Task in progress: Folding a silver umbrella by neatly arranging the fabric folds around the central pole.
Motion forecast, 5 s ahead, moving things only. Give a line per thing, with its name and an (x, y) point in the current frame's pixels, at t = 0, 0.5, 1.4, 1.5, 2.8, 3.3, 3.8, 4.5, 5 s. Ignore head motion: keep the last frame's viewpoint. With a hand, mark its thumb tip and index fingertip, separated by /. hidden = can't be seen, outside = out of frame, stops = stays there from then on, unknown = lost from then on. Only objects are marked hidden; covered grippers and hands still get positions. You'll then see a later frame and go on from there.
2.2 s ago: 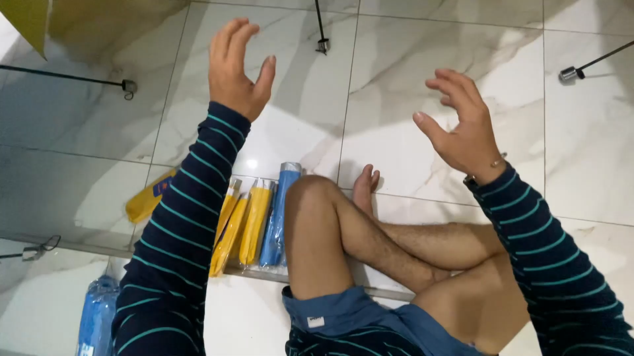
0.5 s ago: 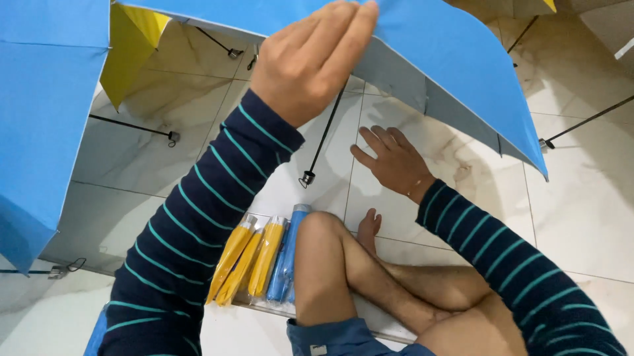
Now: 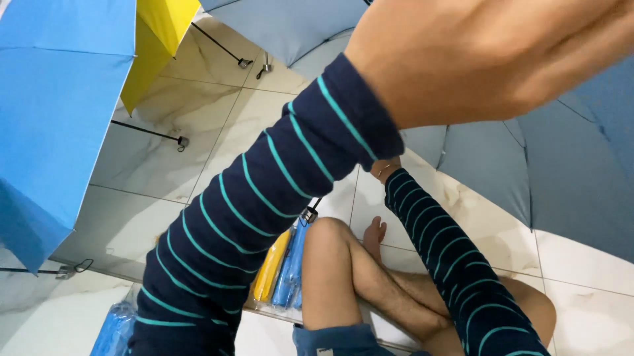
blue umbrella with silver lining: (466, 143) (462, 71) (420, 223) (422, 224) (428, 215) (432, 218) (446, 229) (447, 228) (481, 217)
right hand: (369, 130)/(349, 121) (429, 49)/(424, 55) (462, 164)/(450, 173) (471, 167)/(459, 173) (428, 219)/(437, 215) (434, 217)/(438, 223) (439, 214)/(440, 218) (427, 217)/(428, 213) (456, 210)/(464, 207)

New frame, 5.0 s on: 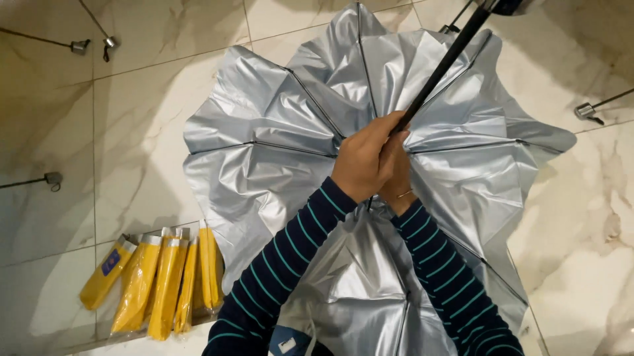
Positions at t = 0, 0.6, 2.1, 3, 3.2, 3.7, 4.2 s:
blue umbrella with silver lining: (374, 158) (438, 184) (499, 211) (510, 200) (511, 194) (506, 185) (516, 190)
left hand: (404, 133)/(407, 111) (493, 173)/(505, 148) (452, 270)/(470, 257) (519, 237)/(522, 209) (474, 216)/(475, 202) (449, 181)/(452, 172) (493, 175)/(500, 168)
right hand: (357, 152)/(364, 145) (428, 165)/(430, 163) (528, 195)/(517, 183) (535, 200)/(532, 186) (548, 179)/(545, 169) (537, 173)/(531, 164) (519, 183)/(518, 167)

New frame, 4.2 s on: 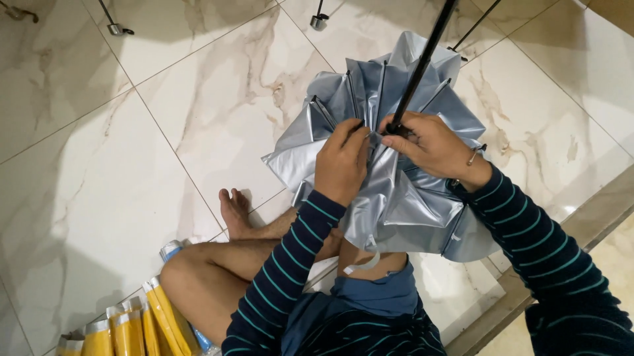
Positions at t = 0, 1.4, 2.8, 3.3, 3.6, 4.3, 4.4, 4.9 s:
blue umbrella with silver lining: (384, 143) (386, 135) (390, 136) (389, 134) (386, 132) (379, 131) stops
left hand: (365, 138)/(367, 130) (375, 194)/(396, 139) (365, 192)/(368, 192) (353, 198)/(347, 204) (327, 204)/(332, 198) (375, 185)/(344, 164) (355, 183)/(347, 179) (352, 204)/(327, 184)
right hand: (382, 137)/(379, 124) (410, 125)/(395, 119) (395, 122)/(397, 110) (399, 122)/(402, 117) (398, 119)/(402, 112) (401, 114)/(404, 104) stops

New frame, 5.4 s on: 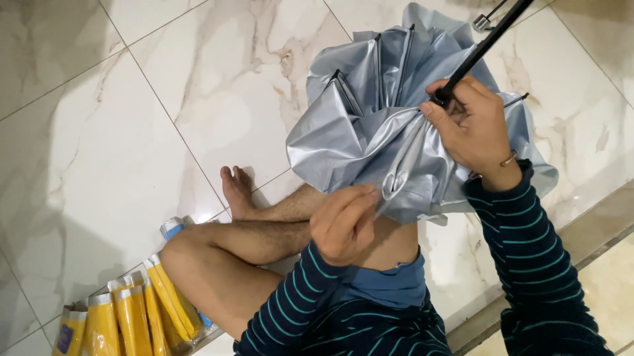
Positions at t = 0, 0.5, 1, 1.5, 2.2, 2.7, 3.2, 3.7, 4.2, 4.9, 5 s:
left hand: (375, 195)/(379, 195) (365, 175)/(366, 158) (381, 190)/(381, 173) (370, 188)/(363, 184) (353, 189)/(342, 183) (329, 176)/(347, 169) (356, 183)/(358, 175) (411, 205)/(376, 181) (387, 217)/(365, 193) (361, 210)/(360, 209) (331, 192)/(330, 188)
right hand: (424, 100)/(428, 88) (419, 105)/(426, 90) (405, 108)/(417, 110) (402, 108)/(421, 116) (399, 114)/(409, 109) (405, 108)/(410, 96) (415, 104)/(421, 92) (438, 91)/(442, 83) (433, 97)/(438, 85) (438, 104)/(439, 89) (444, 109)/(443, 91)

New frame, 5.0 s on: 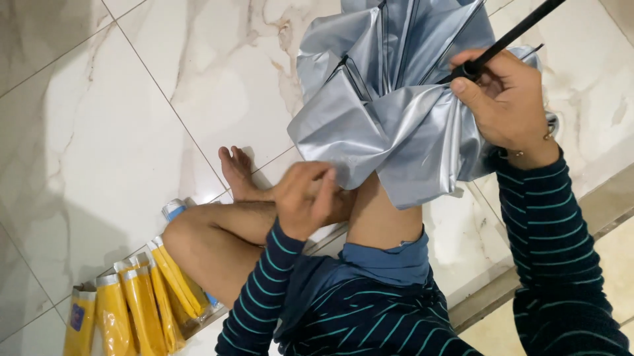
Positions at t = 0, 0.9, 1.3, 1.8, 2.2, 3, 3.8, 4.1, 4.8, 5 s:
blue umbrella with silver lining: (416, 91) (404, 117) (407, 111) (427, 105) (421, 101) (417, 100) (426, 91) (425, 94) (424, 100) (417, 100)
left hand: (332, 171)/(331, 168) (371, 183)/(359, 167) (366, 138)/(379, 127) (401, 155)/(419, 102) (411, 178)/(437, 102) (358, 167)/(376, 156) (379, 165)/(377, 162) (391, 193)/(392, 185) (420, 229)/(377, 193) (401, 216)/(408, 193)
right hand: (454, 80)/(454, 60) (446, 100)/(440, 85) (438, 118)/(433, 91) (433, 125)/(429, 94) (432, 104)/(432, 74) (435, 94)/(434, 84) (449, 85)/(448, 72) (445, 98)/(441, 81) (444, 100)/(441, 85) (436, 102)/(432, 84)

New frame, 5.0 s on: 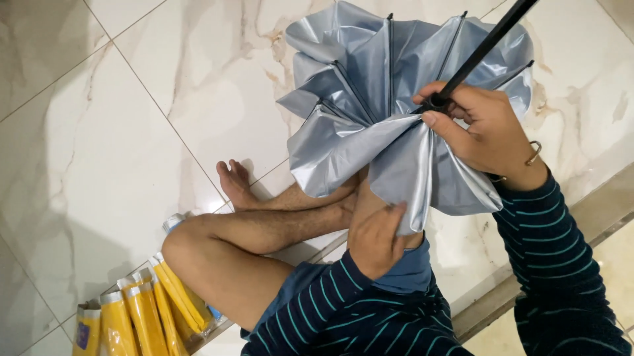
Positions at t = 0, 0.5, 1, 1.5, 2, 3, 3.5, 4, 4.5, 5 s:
blue umbrella with silver lining: (406, 114) (396, 127) (395, 128) (393, 127) (398, 122) (397, 122) (391, 120) (389, 114) (397, 116) (387, 116)
left hand: (398, 227)/(403, 204) (336, 198)/(326, 183) (345, 177)/(331, 152) (354, 150)/(342, 128) (346, 129)/(332, 109) (365, 171)/(347, 104) (386, 207)/(402, 131) (361, 208)/(375, 179) (380, 190)/(362, 203) (359, 194)/(359, 205)
right hand: (425, 115)/(420, 97) (446, 125)/(437, 102) (443, 137)/(437, 110) (444, 145)/(433, 126) (424, 136)/(428, 119) (426, 127)/(423, 115) (409, 126)/(415, 112) (432, 107)/(438, 99) (433, 107)/(438, 99) (415, 115)/(421, 103)

